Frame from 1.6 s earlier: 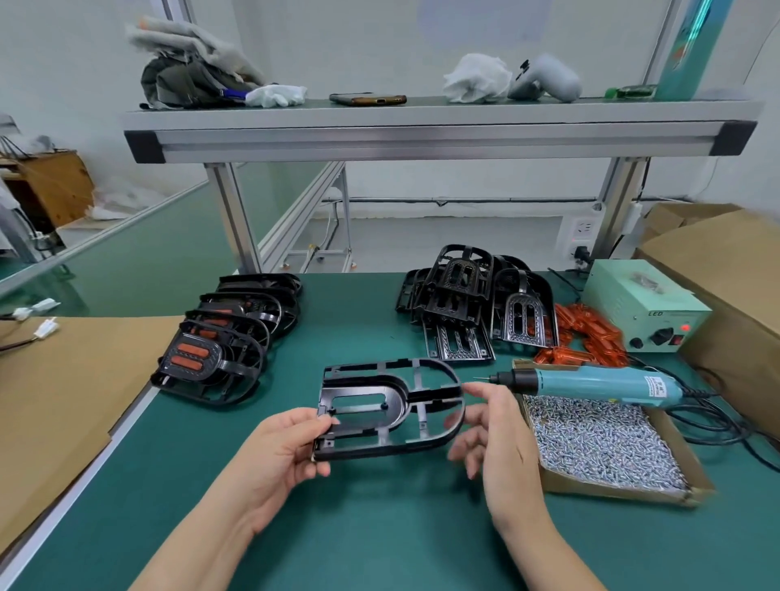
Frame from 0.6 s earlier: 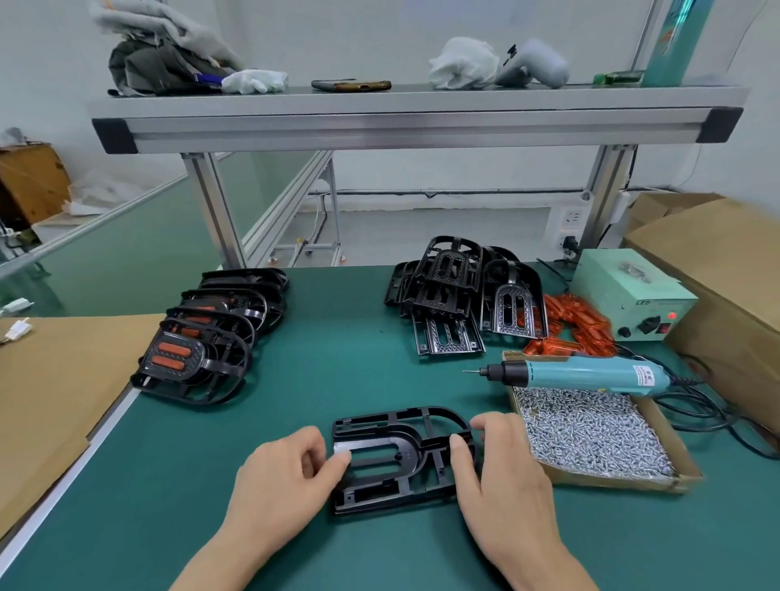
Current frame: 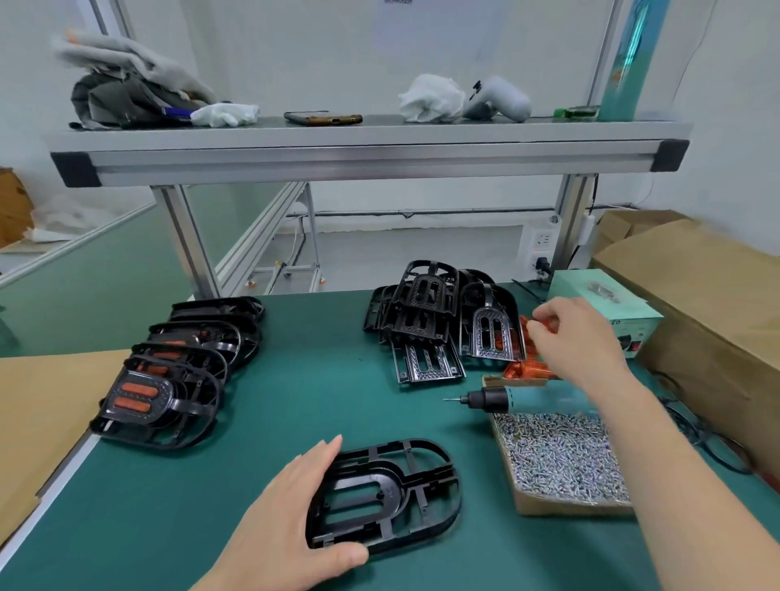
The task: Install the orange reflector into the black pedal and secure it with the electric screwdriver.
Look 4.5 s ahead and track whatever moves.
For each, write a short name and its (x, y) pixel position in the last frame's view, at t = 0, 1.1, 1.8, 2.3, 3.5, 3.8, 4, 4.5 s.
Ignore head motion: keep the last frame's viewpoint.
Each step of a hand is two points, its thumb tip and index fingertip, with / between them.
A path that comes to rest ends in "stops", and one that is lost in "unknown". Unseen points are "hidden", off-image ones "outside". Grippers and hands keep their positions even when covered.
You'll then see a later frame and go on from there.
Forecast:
black pedal frame: (384, 497) (385, 502) (385, 499) (376, 518) stops
orange reflector: hidden hidden (422, 363) (350, 437) (335, 454) (327, 445) stops
left hand: (365, 558)/(339, 433) (365, 562)/(339, 431) (365, 556)/(335, 426) (344, 509)/(321, 417) (334, 494)/(326, 449) (325, 488)/(315, 436) (322, 485)/(310, 437) (319, 483)/(311, 436)
right hand: (534, 321)/(531, 320) (557, 333)/(543, 335) (431, 350)/(425, 354) (356, 418)/(349, 423) (341, 457)/(340, 434) (360, 450)/(349, 427) (358, 450)/(354, 425) (360, 445)/(349, 415)

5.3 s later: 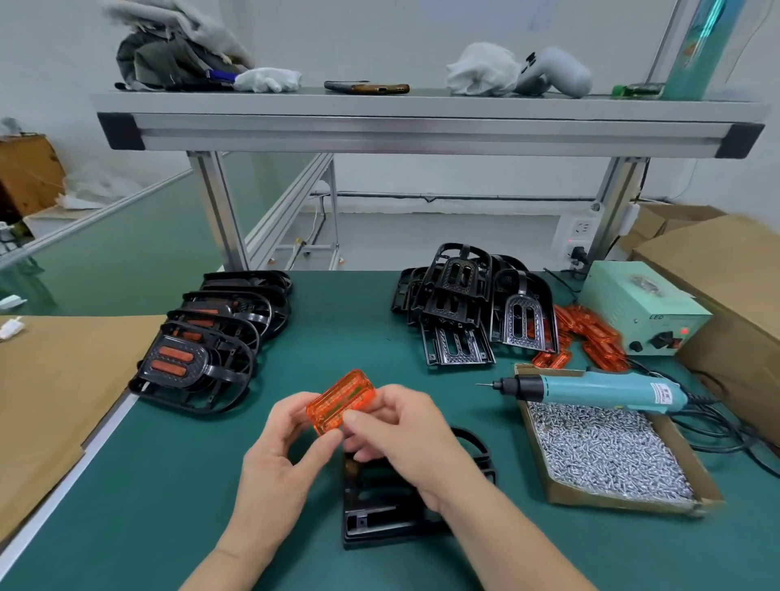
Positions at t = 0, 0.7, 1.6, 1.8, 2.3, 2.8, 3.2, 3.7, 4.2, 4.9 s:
black pedal frame: (405, 494) (405, 494) (405, 494) (405, 494) (405, 494) (405, 494) (405, 494) (405, 494) (417, 485) (420, 484)
orange reflector: (340, 403) (360, 440) (375, 454) (404, 463) (390, 474) stops
left hand: (345, 439)/(328, 400) (318, 428)/(333, 441) (335, 435)/(327, 473) (343, 443)/(338, 457) (365, 472)/(364, 457) (367, 477)/(367, 466) (368, 480)/(364, 467) (369, 485)/(370, 465) (369, 485)/(368, 465) (373, 481)/(375, 451)
right hand: (346, 415)/(350, 413) (360, 416)/(344, 415) (363, 472)/(361, 441) (399, 477)/(387, 443) (382, 490)/(376, 454) (374, 490)/(373, 463) (383, 473)/(375, 470) (393, 466)/(397, 465) (441, 420)/(451, 431) (555, 430)/(546, 437)

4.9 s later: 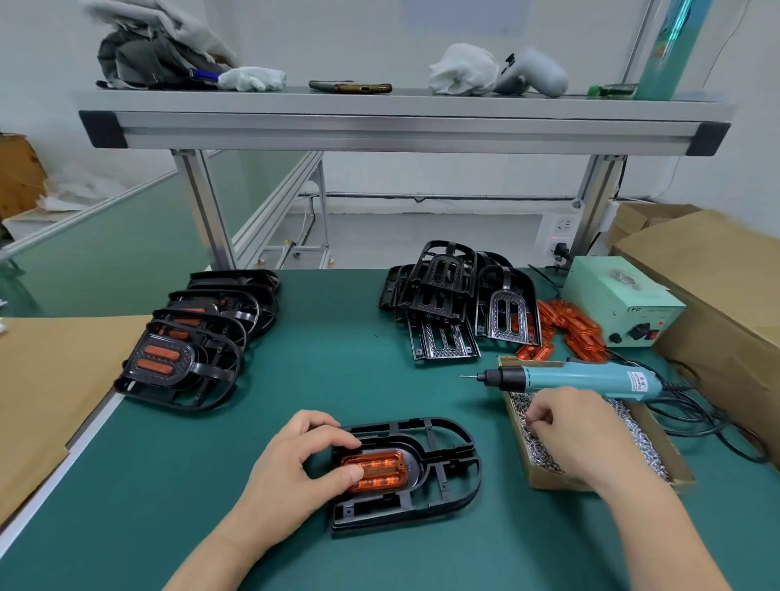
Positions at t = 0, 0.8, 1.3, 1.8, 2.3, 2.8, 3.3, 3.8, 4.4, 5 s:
teal electric screwdriver: (569, 380) (569, 380) (569, 380) (569, 380) (567, 378) (572, 372) (505, 358) (486, 353) (492, 354) (493, 357)
small silver screw: hidden (408, 429) (382, 430) (340, 425) (333, 427) (331, 427) (348, 428) (369, 438) (377, 438) (380, 446)
left hand: (359, 473)/(361, 444) (381, 437)/(388, 406) (378, 441)/(384, 435) (335, 434)/(337, 437) (328, 430)/(333, 436) (325, 430)/(328, 434) (340, 428)/(344, 435) (360, 439)/(363, 439) (371, 443)/(373, 441) (376, 446)/(373, 449)
right hand: (537, 420)/(528, 427) (409, 417)/(413, 412) (379, 421)/(388, 406) (512, 368)/(521, 361) (547, 364)/(546, 365) (549, 339)/(553, 352) (473, 329)/(480, 327) (463, 312)/(475, 322) (464, 314)/(480, 325) (461, 326)/(476, 333)

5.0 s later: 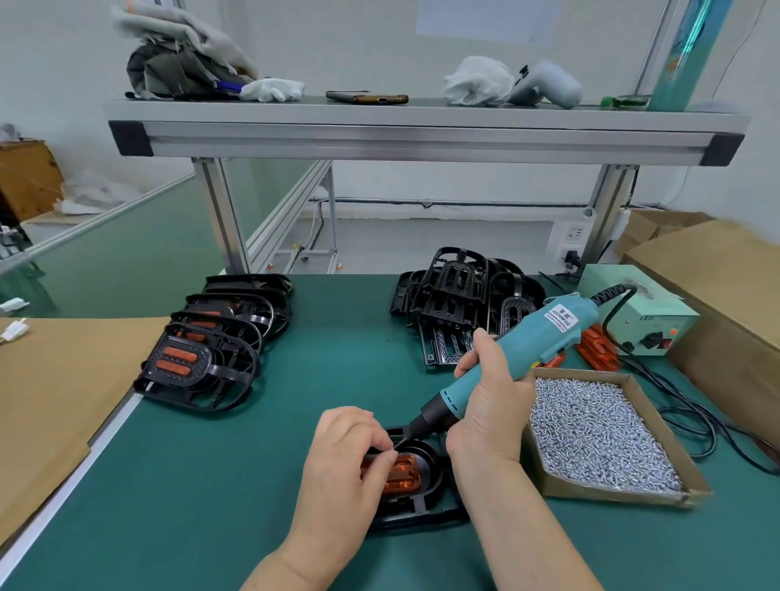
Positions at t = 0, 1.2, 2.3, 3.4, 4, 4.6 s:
teal electric screwdriver: (508, 363) (481, 356) (471, 353) (542, 368) (549, 376) (539, 379)
small silver screw: (395, 450) (410, 470) (411, 471) hidden hidden hidden
left hand: (390, 449)/(388, 452) (404, 474)/(409, 470) stops
right hand: (475, 332)/(490, 339) (440, 340)/(451, 347) (431, 344)/(446, 364) (532, 347)/(536, 358) (541, 358)/(546, 362) (554, 369)/(581, 365)

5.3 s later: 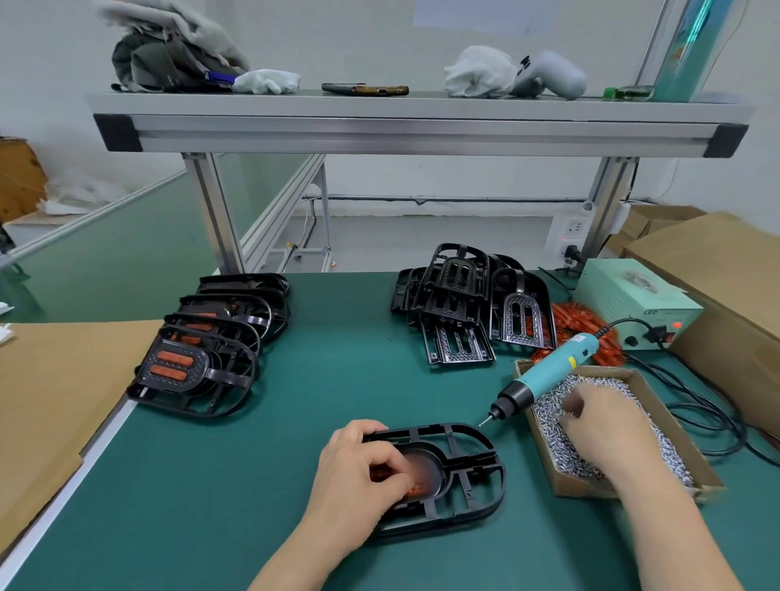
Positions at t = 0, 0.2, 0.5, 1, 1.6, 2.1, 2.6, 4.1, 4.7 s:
teal electric screwdriver: (546, 374) (546, 374) (546, 374) (546, 374) (546, 374) (546, 374) (545, 375) (506, 337) (509, 336)
small silver screw: hidden hidden hidden (426, 403) (401, 433) (376, 432) (372, 438) (379, 423) (378, 421)
left hand: (412, 477)/(419, 471) (412, 476)/(418, 472) (405, 460)/(412, 456) (402, 431)/(415, 411) (406, 440)/(405, 438) (372, 435)/(374, 446) (368, 445)/(373, 437) (374, 425)/(383, 428) (376, 423)/(383, 427)
right hand: (565, 415)/(565, 412) (573, 411)/(569, 418) (569, 384)/(566, 381) (427, 402)/(431, 403) (399, 421)/(408, 420) (533, 346)/(569, 348) (543, 341)/(550, 360) (479, 292)/(498, 305) (481, 292)/(499, 307)

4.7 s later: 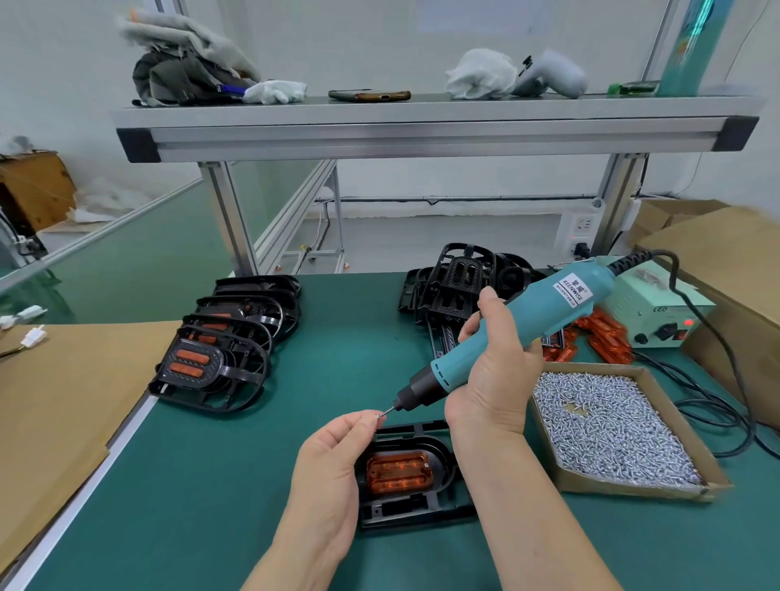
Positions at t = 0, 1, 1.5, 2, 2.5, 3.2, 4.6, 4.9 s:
teal electric screwdriver: (506, 333) (472, 333) (449, 350) (414, 354) (401, 356) (418, 363) (553, 372) (563, 371)
small silver screw: (381, 416) (384, 433) hidden hidden hidden hidden hidden hidden
left hand: (379, 417)/(387, 421) (379, 440)/(380, 443) (393, 514)/(364, 397) (393, 530)/(343, 388) (392, 526)/(341, 387) (390, 528)/(346, 393) (395, 530)/(355, 391) (396, 540)/(361, 392)
right hand: (480, 290)/(497, 304) (439, 296)/(455, 315) (415, 317)/(427, 333) (382, 333)/(392, 356) (365, 342)/(382, 366) (382, 345)/(392, 370) (551, 344)/(562, 352) (565, 342)/(604, 338)

